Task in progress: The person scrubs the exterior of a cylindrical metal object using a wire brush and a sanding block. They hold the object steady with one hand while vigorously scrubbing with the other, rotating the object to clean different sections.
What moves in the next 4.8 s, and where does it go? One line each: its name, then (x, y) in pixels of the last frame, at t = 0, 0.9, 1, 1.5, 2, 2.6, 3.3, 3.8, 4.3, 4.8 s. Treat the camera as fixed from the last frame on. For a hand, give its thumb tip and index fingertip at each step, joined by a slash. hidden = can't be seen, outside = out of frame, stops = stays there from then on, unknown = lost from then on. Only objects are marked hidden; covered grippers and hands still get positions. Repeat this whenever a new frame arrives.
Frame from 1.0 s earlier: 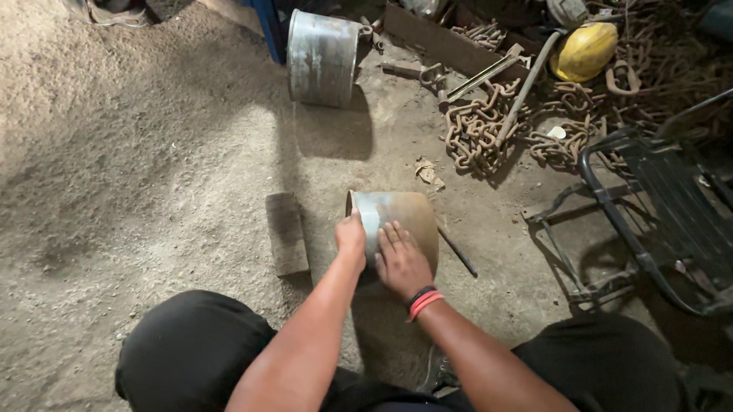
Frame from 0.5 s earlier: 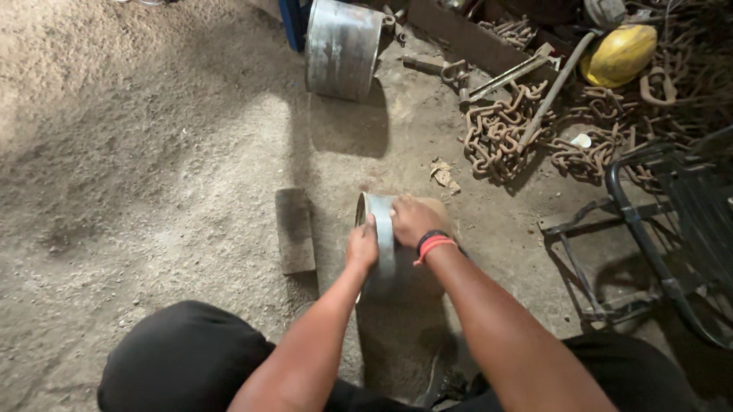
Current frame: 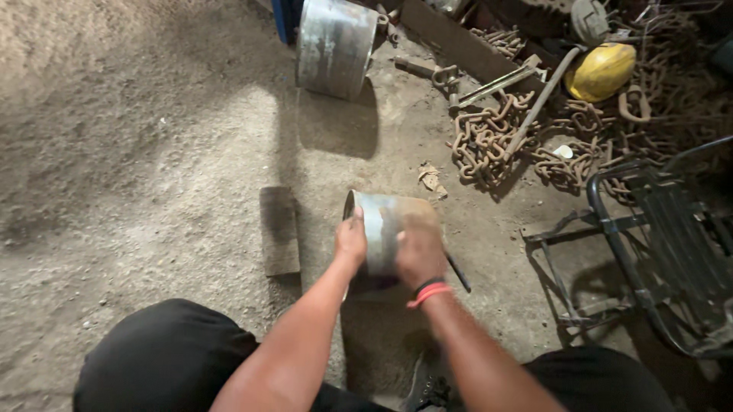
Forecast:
rusty metal cylinder: (393, 240) (394, 251) (389, 248) (395, 250) (390, 244) (378, 262) (378, 258) (386, 248) (391, 250) (397, 250)
small piece of sandpaper: hidden (380, 229) (383, 228) (399, 223) (391, 214) (381, 237) (371, 249) hidden hidden hidden
left hand: (359, 210)/(363, 229) (353, 216)/(363, 232) (350, 216)/(360, 230) (353, 218)/(358, 232) (345, 216)/(351, 232) (344, 226)/(337, 240) (344, 225)/(336, 232) (346, 218)/(340, 233) (350, 215)/(349, 235) (363, 215)/(357, 235)
right hand: (402, 233)/(407, 214) (370, 232)/(372, 216) (393, 230)/(395, 227) (381, 231)/(387, 212) (375, 228)/(381, 207) (366, 248)/(370, 226) (358, 267)/(359, 242) (371, 262)/(369, 236) (387, 252)/(391, 229) (405, 239)/(413, 221)

